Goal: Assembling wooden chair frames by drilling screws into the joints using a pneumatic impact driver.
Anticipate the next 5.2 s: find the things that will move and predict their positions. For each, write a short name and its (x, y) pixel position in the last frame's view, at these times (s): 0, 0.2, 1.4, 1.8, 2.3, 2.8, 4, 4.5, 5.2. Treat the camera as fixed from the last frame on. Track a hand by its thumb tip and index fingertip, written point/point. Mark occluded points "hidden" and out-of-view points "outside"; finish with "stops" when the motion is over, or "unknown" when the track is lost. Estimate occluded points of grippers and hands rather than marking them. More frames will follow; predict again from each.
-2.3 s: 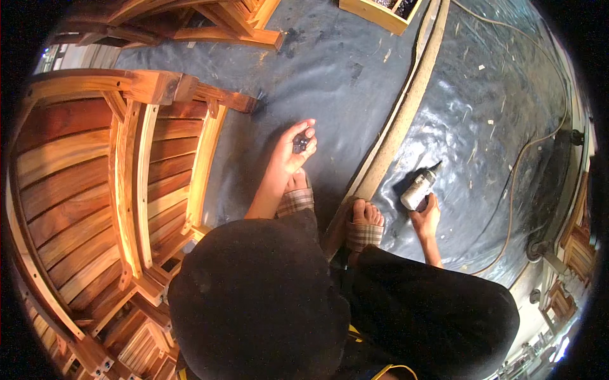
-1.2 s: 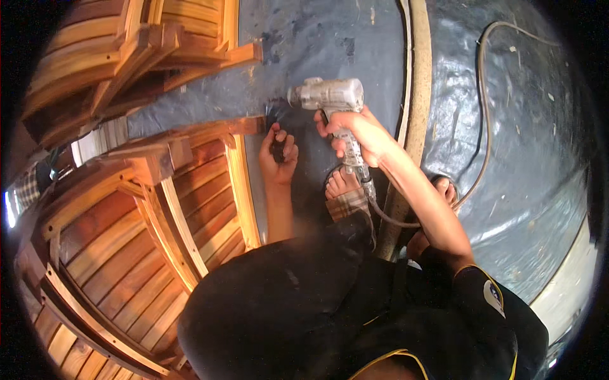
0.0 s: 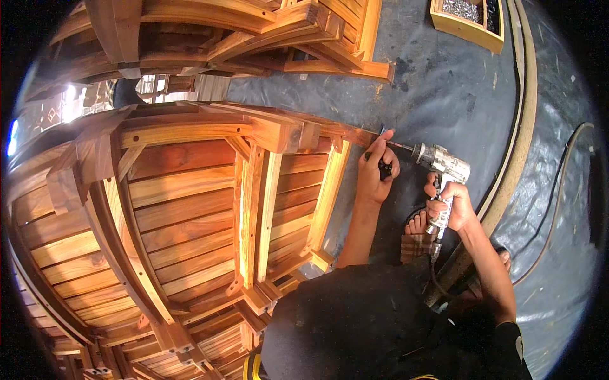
silver pneumatic impact driver: (443, 167) (447, 167) (442, 169) (438, 171) (435, 173) stops
handful of black foot pads with screws: (384, 169) (385, 173) (369, 172) (366, 172) (363, 173) (367, 171) (368, 173) stops
left hand: (380, 140)/(391, 135) (379, 143)/(390, 134) (363, 151)/(372, 152) (363, 152)/(369, 155) (359, 152)/(369, 150) (359, 149)/(370, 149) stops
right hand: (446, 194)/(435, 180) (448, 195)/(437, 180) (441, 197)/(429, 184) (436, 201)/(426, 188) (433, 203)/(423, 187) stops

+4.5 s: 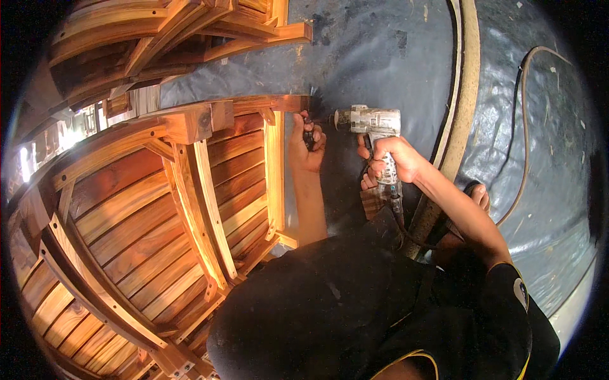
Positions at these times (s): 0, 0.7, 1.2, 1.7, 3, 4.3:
silver pneumatic impact driver: (374, 123) (376, 123) (375, 122) (376, 122) (372, 116) (362, 109)
thin brown air hose: (526, 142) (526, 144) (526, 144) (526, 146) (521, 180) (513, 182)
left hand: (292, 116)/(304, 115) (295, 116)/(305, 115) (293, 117)/(304, 116) (299, 116)/(308, 116) (308, 118)/(313, 117) (305, 113)/(307, 108)
right hand: (378, 156)/(365, 145) (379, 154)/(365, 142) (378, 154)/(364, 142) (378, 153)/(366, 143) (370, 144)/(362, 135) (356, 130)/(350, 125)

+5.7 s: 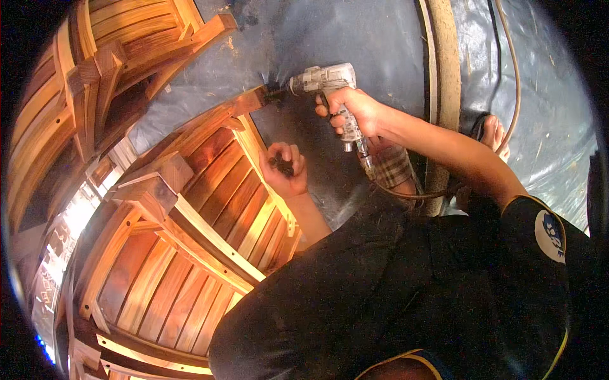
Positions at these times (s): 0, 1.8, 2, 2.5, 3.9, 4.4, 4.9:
silver pneumatic impact driver: (329, 82) (326, 81) (326, 79) (320, 65) (339, 107) (356, 85) (363, 80)
handful of black foot pads with screws: (284, 166) (291, 166) (291, 167) (278, 168) (247, 168) (234, 196) (240, 174)
thin brown air hose: (517, 90) (516, 93) (516, 93) (525, 60) hidden hidden hidden
left hand: (264, 151)/(278, 148) (272, 148)/(280, 141) (273, 149)/(278, 144) (258, 150)/(263, 140) (211, 149)/(219, 133) (189, 178)/(195, 154) (212, 158)/(218, 151)
right hand: (332, 109)/(322, 101) (329, 107)/(320, 100) (330, 107)/(319, 99) (335, 101)/(316, 91) (370, 134)/(358, 123) (372, 119)/(364, 116) (376, 121)/(362, 114)

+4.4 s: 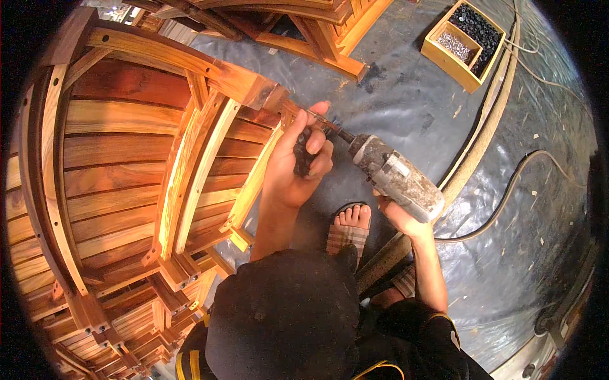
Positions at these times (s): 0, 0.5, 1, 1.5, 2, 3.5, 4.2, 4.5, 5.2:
silver pneumatic impact driver: (396, 178) (400, 179) (397, 178) (390, 180) (383, 184) (403, 158) (402, 160) (402, 162) (391, 177)
handful of black foot pads with screws: (303, 154) (299, 150) (293, 146) (290, 146) (283, 150) hidden hidden (352, 185) (308, 153)
thin brown air hose: (506, 195) (506, 196) (505, 197) (506, 197) (505, 198) (507, 206) stops
left hand: (296, 113)/(322, 111) (299, 122)/(308, 124) (293, 118)/(303, 116) (285, 115)/(306, 108) (280, 119)/(303, 119) (370, 178)/(359, 181) (373, 189)/(362, 189) (359, 168)/(360, 176) (304, 118)/(317, 124)
right hand: (384, 200)/(384, 195) (384, 204)/(383, 193) (382, 202)/(382, 194) (380, 203)/(381, 197) (378, 202)/(380, 200) (399, 186)/(395, 168) (397, 187)/(394, 173) (398, 191)/(393, 173) (389, 206)/(382, 187)

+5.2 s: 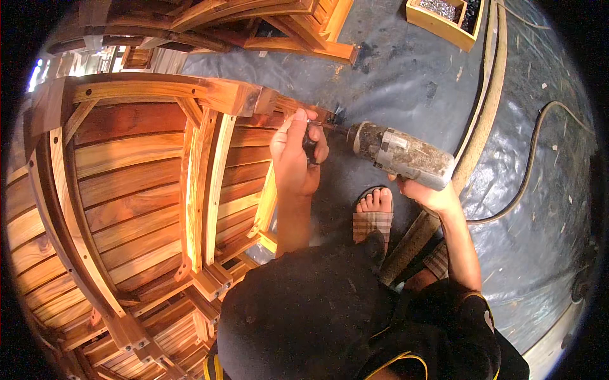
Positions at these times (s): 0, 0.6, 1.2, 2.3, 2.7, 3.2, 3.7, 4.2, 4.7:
silver pneumatic impact driver: (402, 156) (401, 158) (411, 156) (403, 158) (393, 162) (393, 163) (388, 161) (389, 162) (383, 166)
handful of black foot pads with screws: (309, 147) (315, 145) (305, 144) (295, 135) (293, 142) (296, 149) (293, 155) (280, 154) (294, 159)
thin brown air hose: (529, 166) (529, 166) (522, 165) stops
black foot pad with screw: hidden hidden hidden hidden hidden hidden (304, 122) (290, 127) (306, 131)
left hand: (298, 113)/(312, 117) (299, 109)/(316, 111) (287, 112)/(305, 113) (282, 104)/(299, 107) (281, 104)/(298, 110) (295, 111)/(306, 116) (278, 113)/(308, 108) (273, 123)/(286, 117) (292, 129)/(314, 118)
right hand: (405, 186)/(394, 167) (397, 185)/(393, 173) (392, 181)/(388, 168) (392, 185)/(385, 172) (389, 187)/(380, 176) (388, 183)/(387, 178) (384, 184)/(384, 174) (386, 182)/(383, 175) (382, 191)/(376, 175)

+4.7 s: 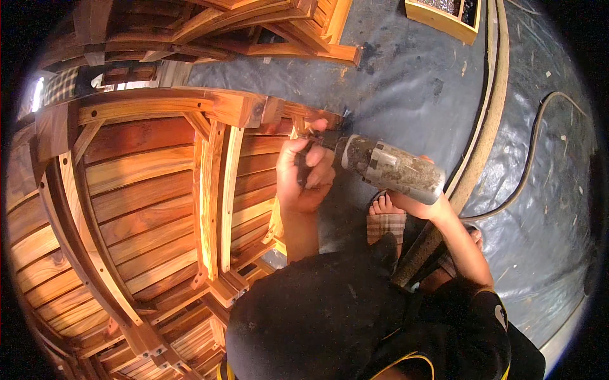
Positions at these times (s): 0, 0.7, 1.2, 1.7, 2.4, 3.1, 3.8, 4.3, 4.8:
silver pneumatic impact driver: (392, 168) (393, 167) (391, 169) (372, 173) (373, 159) (361, 154) (359, 154) (360, 151) (354, 149)
handful of black foot pads with screws: (303, 167) (302, 165) (307, 166) (299, 162) (305, 158) (296, 157) (314, 177) (311, 181) (310, 187)
thin brown air hose: (530, 157) (529, 157) (530, 156) (527, 153) (518, 146) (517, 143) (516, 140) (511, 142) (511, 147)
black foot pad with screw: (312, 139) (300, 126) (301, 127) (293, 126) (288, 118) (281, 115) stops
left hand: (298, 138)/(319, 125) (286, 131)/(304, 120) (289, 133)/(303, 122) (284, 130)/(297, 124) (285, 127)/(293, 108) (279, 129)/(283, 109) (311, 152)/(318, 156) (307, 160)/(319, 159) (308, 164)/(317, 160)
right hand: (392, 194)/(385, 178) (393, 191)/(390, 179) (389, 193)/(383, 173) (371, 197)/(371, 169) (368, 188)/(367, 168) (361, 181)/(358, 162) (361, 178)/(355, 159) (360, 175)/(354, 156) (355, 176)/(350, 153)

